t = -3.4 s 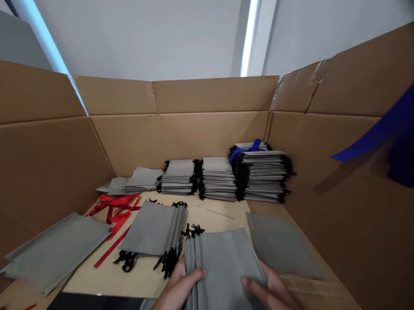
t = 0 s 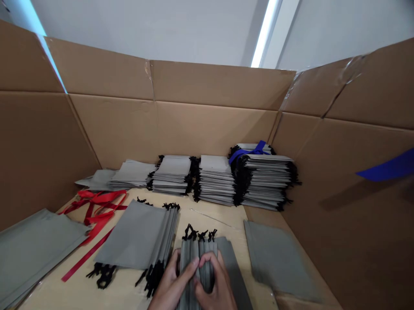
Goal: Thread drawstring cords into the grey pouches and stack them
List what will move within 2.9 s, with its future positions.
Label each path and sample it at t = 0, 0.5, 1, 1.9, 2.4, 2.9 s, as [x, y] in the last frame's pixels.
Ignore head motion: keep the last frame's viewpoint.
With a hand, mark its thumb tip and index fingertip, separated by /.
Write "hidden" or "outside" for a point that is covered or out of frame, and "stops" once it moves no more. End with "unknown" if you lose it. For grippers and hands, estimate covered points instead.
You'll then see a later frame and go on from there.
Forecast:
bundle of grey drawstring pouches: [199, 269] [200, 269] [199, 270] [208, 268] [215, 268] [213, 266]
left hand: [190, 261]/[184, 248] [189, 257]/[185, 249] [193, 256]/[190, 248] [203, 254]/[198, 246] [204, 253]/[201, 245] [209, 283]/[204, 251]
right hand: [199, 278]/[200, 269] [194, 282]/[195, 257] [195, 280]/[195, 257] [203, 274]/[208, 252] [232, 263]/[228, 247] [223, 255]/[224, 238]

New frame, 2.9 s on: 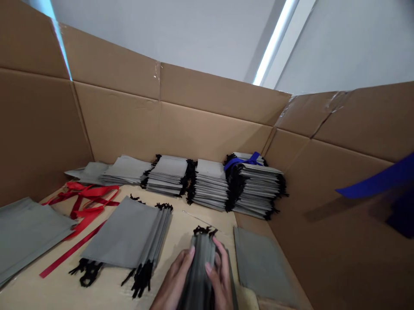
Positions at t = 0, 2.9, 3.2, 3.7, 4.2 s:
bundle of grey drawstring pouches: [202, 268] [138, 245] [132, 220] [137, 230] [140, 234]
right hand: [213, 258]/[214, 242] [160, 240]/[157, 235] [145, 215]/[151, 207] [152, 229]/[163, 216] [154, 229]/[173, 215]

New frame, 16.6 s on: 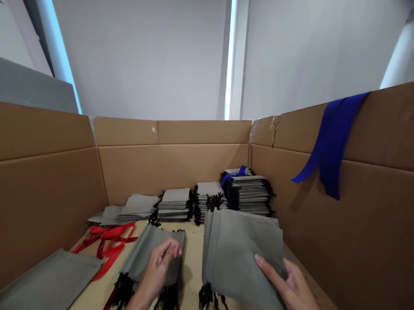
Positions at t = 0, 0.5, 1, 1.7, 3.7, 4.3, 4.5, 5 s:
bundle of grey drawstring pouches: [242, 256] [222, 263] [226, 267] [225, 279] [210, 278] [212, 280] stops
left hand: [177, 241]/[174, 258] [193, 263]/[195, 241] [209, 266]/[199, 248] [212, 253]/[210, 252] [206, 295]/[200, 274] [195, 263]/[196, 267] [199, 266]/[199, 266] [201, 268]/[198, 267]

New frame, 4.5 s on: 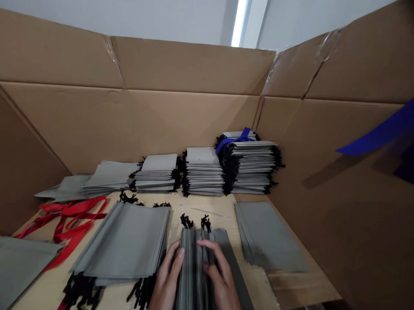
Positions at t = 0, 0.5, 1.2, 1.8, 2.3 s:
left hand: [181, 253]/[182, 244] [183, 254]/[181, 245] [189, 252]/[188, 241] [193, 256]/[189, 241] [193, 252]/[190, 243]
right hand: [207, 261]/[198, 248] [204, 259]/[202, 243] [203, 270]/[194, 256] [205, 260]/[203, 260] [201, 260]/[205, 263]

